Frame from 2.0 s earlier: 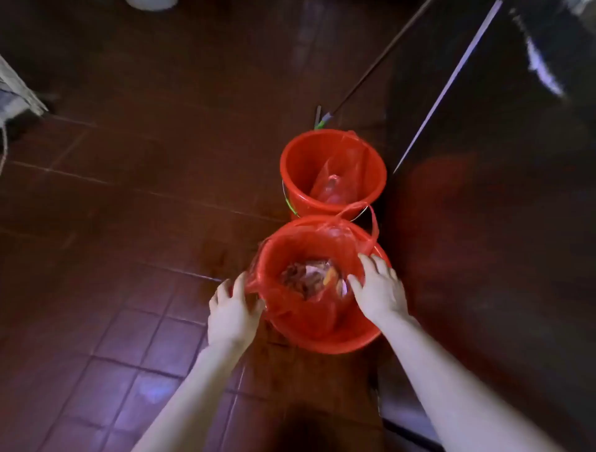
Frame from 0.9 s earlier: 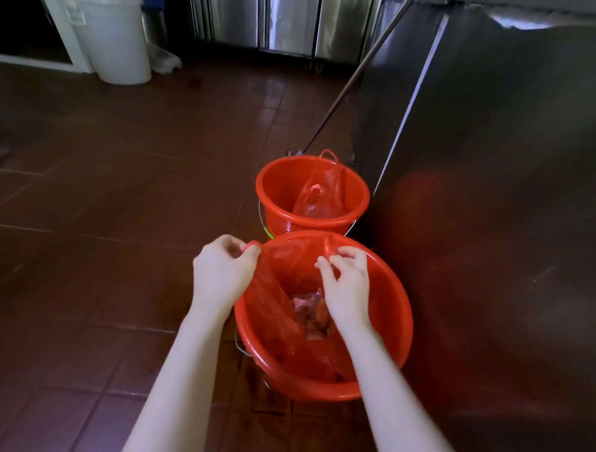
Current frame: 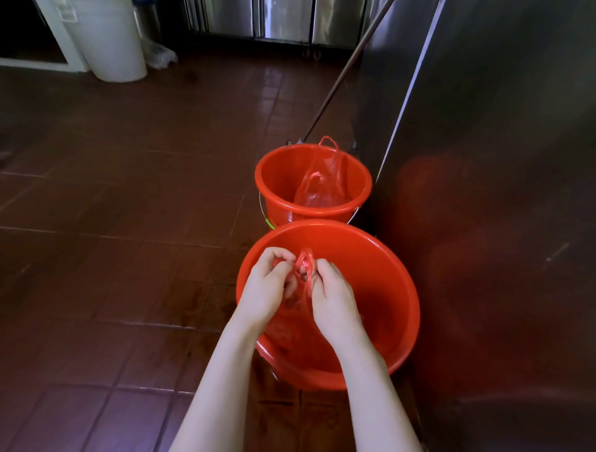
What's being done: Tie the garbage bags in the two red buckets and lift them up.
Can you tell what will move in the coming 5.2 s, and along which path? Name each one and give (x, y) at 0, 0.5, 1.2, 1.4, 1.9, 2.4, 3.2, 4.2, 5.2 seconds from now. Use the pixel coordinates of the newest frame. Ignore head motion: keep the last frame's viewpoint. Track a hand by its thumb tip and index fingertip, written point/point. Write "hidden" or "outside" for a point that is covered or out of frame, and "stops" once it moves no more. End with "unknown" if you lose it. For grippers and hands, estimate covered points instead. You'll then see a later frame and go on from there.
red plastic bucket: (328, 306) (328, 306) (328, 306) (328, 306) (328, 306) (328, 306) (328, 306) (325, 303) (166, 260)
red bucket with green grip: (313, 184) (313, 184) (313, 184) (313, 184) (313, 184) (313, 184) (313, 184) (313, 184) (310, 196)
red garbage bag: (298, 312) (301, 322) (309, 326) (308, 329) (309, 331) (307, 329) (315, 325) (315, 321) (183, 270)
left hand: (286, 262)/(294, 264) (302, 272)/(315, 271) (303, 286)/(313, 298) (310, 291)/(306, 298) (305, 290)/(298, 291) (296, 260)/(292, 276) (292, 279)/(285, 276) (297, 384)/(302, 360) (193, 314)/(188, 306)
right hand: (314, 272)/(303, 272) (306, 272)/(299, 277) (320, 259)/(308, 271) (317, 272)/(313, 290) (312, 302)/(309, 314) (295, 289)/(297, 279) (322, 255)/(326, 264) (393, 351)/(405, 330) (305, 229)/(310, 207)

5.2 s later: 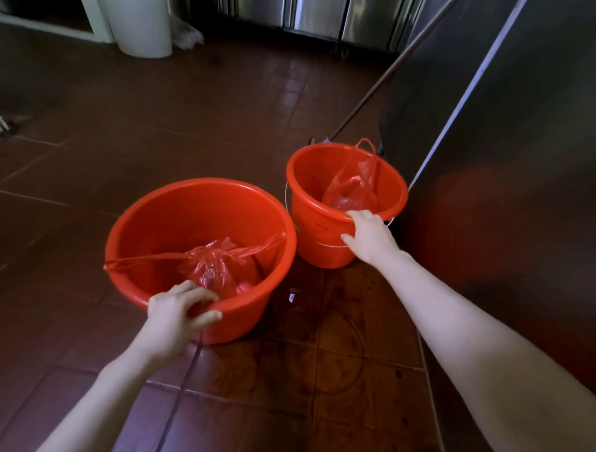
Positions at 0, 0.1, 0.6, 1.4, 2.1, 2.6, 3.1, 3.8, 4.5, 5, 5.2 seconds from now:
red plastic bucket: (201, 255) (201, 243) (197, 222) stops
red bucket with green grip: (344, 199) (342, 199) (339, 209) (352, 307) (304, 345) stops
red garbage bag: (218, 268) (216, 256) (212, 232) (205, 231) stops
red garbage bag: (353, 185) (350, 184) (344, 195) (375, 323) (327, 363) (319, 364) (330, 372) (314, 376) (315, 377) (312, 371) (310, 369)
left hand: (223, 316)/(216, 306) (228, 293)/(222, 282) (226, 258)/(220, 250) (308, 367)/(306, 350) (266, 296)/(249, 282) (277, 286)/(254, 265) (303, 301)/(317, 313) (301, 317)/(294, 306) (302, 331)/(293, 327) (293, 300)/(285, 306) (295, 301)/(283, 313)
right hand: (343, 235)/(349, 212) (338, 229)/(344, 207) (339, 234)/(334, 221) (388, 389)/(370, 366) (355, 306)/(353, 284) (340, 303)/(342, 307) (339, 296)/(341, 299) (300, 310)/(300, 310) (308, 325)/(306, 324) (292, 324)/(299, 314) (306, 307)/(307, 309)

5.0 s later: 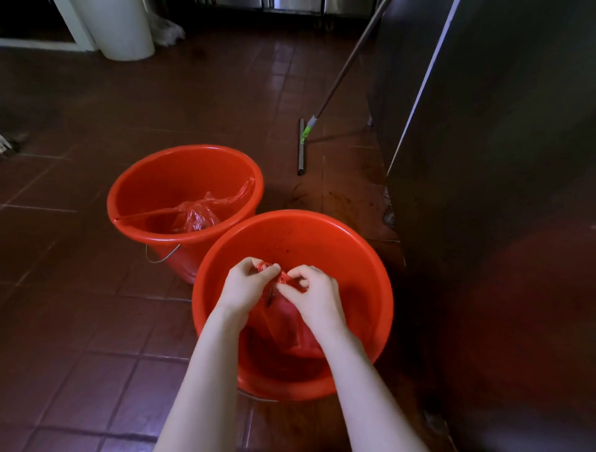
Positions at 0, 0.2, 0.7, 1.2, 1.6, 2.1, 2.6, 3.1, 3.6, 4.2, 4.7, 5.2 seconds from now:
red plastic bucket: (184, 205) (184, 205) (184, 205) (184, 205) (184, 205) (184, 205) (184, 205) (184, 205) (184, 206) (161, 274) (161, 302) (161, 302)
red bucket with green grip: (292, 305) (292, 305) (292, 305) (292, 305) (292, 305) (292, 305) (294, 304) (328, 271) (353, 252) stops
red garbage bag: (196, 214) (196, 214) (196, 214) (196, 214) (196, 214) (196, 214) (196, 214) (196, 214) (200, 209) (199, 286) (190, 334) (60, 239)
red garbage bag: (289, 317) (287, 315) (284, 308) (289, 317) (282, 324) (285, 334) (286, 332) (314, 295) (341, 249) (339, 263) (338, 268) (394, 99)
left hand: (277, 265)/(270, 271) (278, 266)/(267, 276) (250, 244)/(233, 249) (257, 237)/(230, 254) (240, 296)/(211, 295) (227, 349)/(229, 330) (214, 364)/(218, 339) (293, 341)/(286, 314) (228, 232)/(214, 209) (195, 347)/(196, 334) (155, 312)/(175, 298) outside
right hand: (278, 286)/(284, 277) (289, 269)/(290, 271) (322, 240)/(315, 242) (313, 218)/(324, 232) (305, 264)/(331, 272) (319, 308)/(325, 300) (298, 326)/(287, 316) (313, 281)/(313, 276) (351, 225)/(350, 220) (343, 238)/(344, 234) (349, 241)/(349, 238) (389, 45)/(394, 46)

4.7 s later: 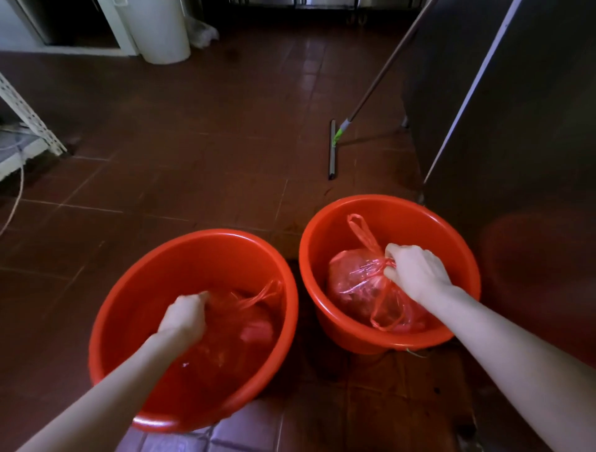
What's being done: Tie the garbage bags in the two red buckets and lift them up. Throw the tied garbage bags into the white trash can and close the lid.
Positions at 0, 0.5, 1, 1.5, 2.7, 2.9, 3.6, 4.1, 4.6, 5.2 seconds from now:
red garbage bag: (226, 340) (122, 261) hidden hidden outside outside outside outside (207, 36) (208, 50)
red garbage bag: (375, 287) (424, 241) outside outside outside outside outside outside (231, 35) (231, 45)
left hand: (197, 319)/(214, 306) (16, 187)/(39, 163) unknown
right hand: (388, 261)/(388, 256) (461, 87)/(464, 84) unknown

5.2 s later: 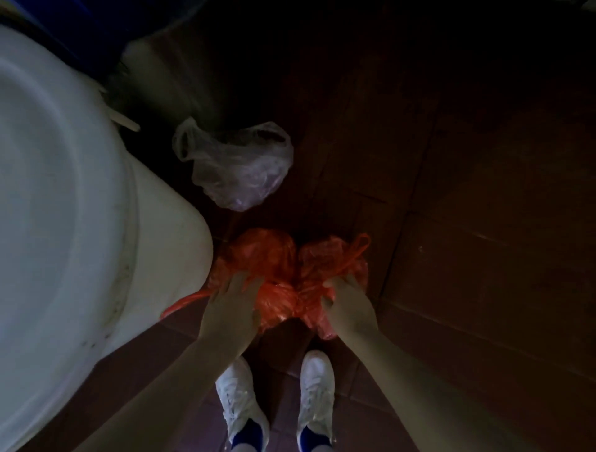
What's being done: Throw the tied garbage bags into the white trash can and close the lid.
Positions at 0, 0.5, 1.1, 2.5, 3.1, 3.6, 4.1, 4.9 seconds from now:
red garbage bag: (261, 275) (257, 287) stops
red garbage bag: (331, 280) (313, 298) stops
round white trash can lid: (37, 228) (37, 228) (73, 232) outside outside (105, 436) stops
left hand: (256, 309)/(264, 272) outside outside outside outside outside outside outside/(171, 401)
right hand: (323, 294)/(324, 280) (57, 221)/(57, 198) outside outside outside outside outside (263, 395)/(255, 345)

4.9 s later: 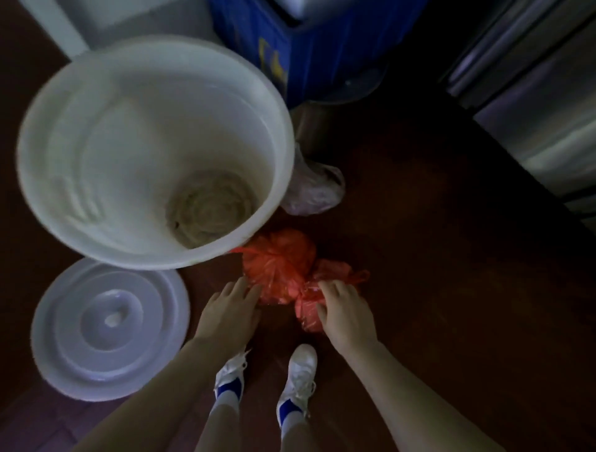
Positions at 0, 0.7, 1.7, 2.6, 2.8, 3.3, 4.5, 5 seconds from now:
red garbage bag: (277, 265) (277, 269) (337, 273) (106, 124) (117, 147) (164, 187) (75, 195) hidden
red garbage bag: (322, 294) (326, 294) (441, 306) (200, 100) (193, 134) (223, 195) (228, 184) (228, 184)
left hand: (258, 310)/(265, 284) (271, 267)/(281, 255) (337, 233)/(352, 223) (77, 88)/(94, 73) (108, 125)/(120, 119) (161, 181)/(166, 179) (27, 292)/(24, 268) outside
right hand: (316, 300)/(317, 278) (327, 295)/(327, 279) (457, 288)/(446, 270) (196, 44)/(186, 39) (190, 101)/(184, 95) (222, 178)/(218, 176) (82, 207)/(74, 199) (12, 327)/(5, 317)

